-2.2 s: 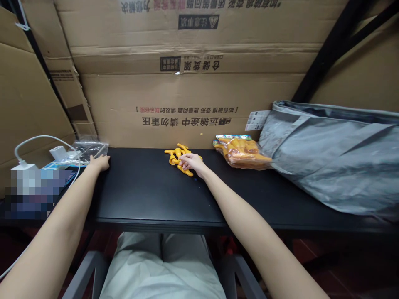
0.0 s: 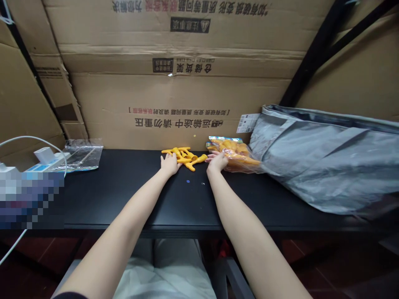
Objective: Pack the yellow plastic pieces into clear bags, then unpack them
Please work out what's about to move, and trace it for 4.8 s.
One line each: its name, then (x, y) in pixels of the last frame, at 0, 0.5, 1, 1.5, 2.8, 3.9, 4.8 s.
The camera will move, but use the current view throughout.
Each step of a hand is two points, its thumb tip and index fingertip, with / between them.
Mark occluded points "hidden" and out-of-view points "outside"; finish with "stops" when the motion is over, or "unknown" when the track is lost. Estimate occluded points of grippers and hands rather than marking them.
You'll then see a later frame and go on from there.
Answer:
clear plastic bag with blue header: (233, 152) (223, 153) (164, 157) (156, 159) (155, 162) (159, 155) (160, 150)
left hand: (182, 163)/(176, 156) (172, 160)/(174, 155) (144, 149)/(149, 152) (143, 158)/(143, 152) (141, 157)/(138, 159) (142, 151)/(147, 153) (145, 144)/(145, 146)
right hand: (224, 152)/(212, 151) (203, 143)/(194, 147) (164, 156)/(159, 168) (164, 159)/(163, 170) (166, 160)/(174, 169) (165, 157)/(159, 154) (174, 148)/(169, 148)

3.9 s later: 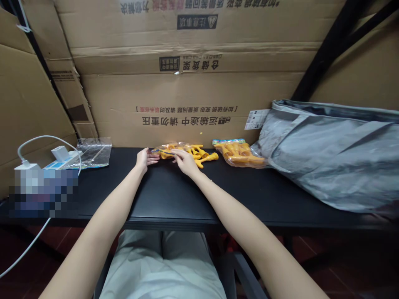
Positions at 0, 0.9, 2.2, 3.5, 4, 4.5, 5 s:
clear plastic bag with blue header: (167, 152) (169, 147) (164, 142) (175, 124) (165, 148) (168, 150) (170, 158)
left hand: (150, 148)/(155, 151) (153, 142)/(153, 143) (154, 141)/(156, 142) (140, 121)/(150, 120) (152, 153)/(151, 152) (154, 151)/(153, 152) (158, 154)/(154, 161)
right hand: (173, 154)/(167, 152) (182, 145)/(177, 145) (175, 131)/(173, 137) (206, 116)/(185, 123) (179, 149)/(178, 156) (185, 146)/(187, 150) (186, 152)/(185, 154)

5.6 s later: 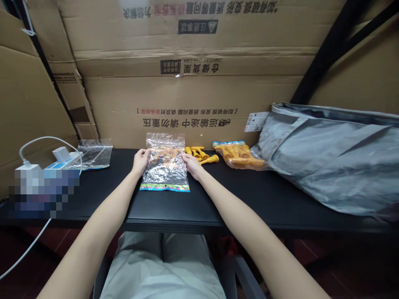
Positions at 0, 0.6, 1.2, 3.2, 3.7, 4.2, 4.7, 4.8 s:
clear plastic bag with blue header: (165, 163) (167, 167) (174, 158) hidden (91, 150) (90, 152) (93, 154) (93, 154)
pile of yellow plastic pieces: (192, 154) (192, 154) (192, 154) (192, 154) (192, 154) (192, 154) (182, 155) (182, 154)
left hand: (150, 149)/(149, 154) (152, 148)/(147, 157) (163, 158)/(157, 144) unknown

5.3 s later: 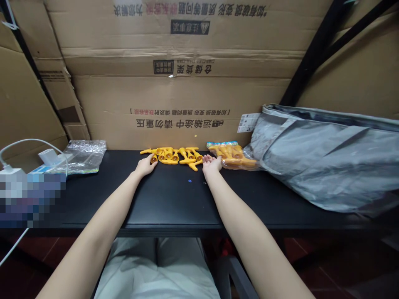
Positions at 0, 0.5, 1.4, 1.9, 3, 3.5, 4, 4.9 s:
clear plastic bag with blue header: (233, 154) (230, 155) (168, 149) (157, 152) (170, 157) (169, 157) (166, 150) (176, 138)
left hand: (156, 161)/(154, 154) (157, 164)/(157, 152) (156, 148)/(167, 150) (139, 142)/(150, 144) (158, 152)/(162, 156) (153, 153)/(156, 154) (156, 150)/(163, 154) (162, 122)/(164, 128)
right hand: (220, 157)/(214, 156) (221, 150)/(211, 153) (168, 154)/(166, 162) (172, 154)/(174, 160) (183, 152)/(184, 147) (180, 153)/(182, 149) (175, 151)/(180, 140) (182, 121)/(181, 131)

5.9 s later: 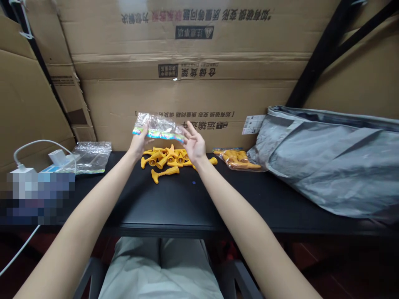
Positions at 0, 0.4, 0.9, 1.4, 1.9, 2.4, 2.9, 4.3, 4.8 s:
clear plastic bag with blue header: (159, 128) (164, 152) (169, 152) (169, 154) (163, 163) (161, 162) (172, 158) (161, 138) (93, 148)
left hand: (148, 124)/(151, 119) (157, 156)/(161, 154) (145, 149)/(152, 155) (155, 155)/(150, 160) (149, 150)/(147, 156) (144, 150)/(146, 153) (164, 163)/(159, 145) (156, 157)/(168, 149) (102, 162)/(109, 154)
right hand: (187, 133)/(185, 120) (190, 144)/(182, 147) (185, 147)/(185, 149) (189, 144)/(184, 148) (180, 146)/(181, 153) (180, 149)/(178, 150) (189, 145)/(187, 145) (191, 140)/(188, 140) (169, 156)/(169, 157)

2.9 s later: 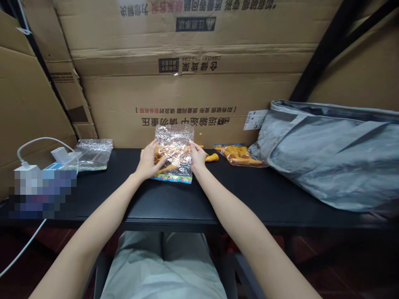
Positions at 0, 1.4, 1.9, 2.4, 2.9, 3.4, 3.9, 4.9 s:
clear plastic bag with blue header: (173, 154) (162, 134) (94, 146) (91, 151) (89, 151) (91, 154) stops
left hand: (165, 159)/(160, 141) (157, 153)/(169, 145) (104, 159)/(111, 152) (110, 163)/(105, 164) (105, 165)/(111, 162) (121, 161)/(121, 158) (144, 156)/(144, 156) (146, 156)/(147, 152)
right hand: (190, 141)/(188, 141) (192, 136)/(189, 136) (171, 152)/(170, 153) (162, 171)/(160, 171) (165, 167)/(163, 164) (168, 161)/(165, 160) (221, 154)/(220, 152) unknown

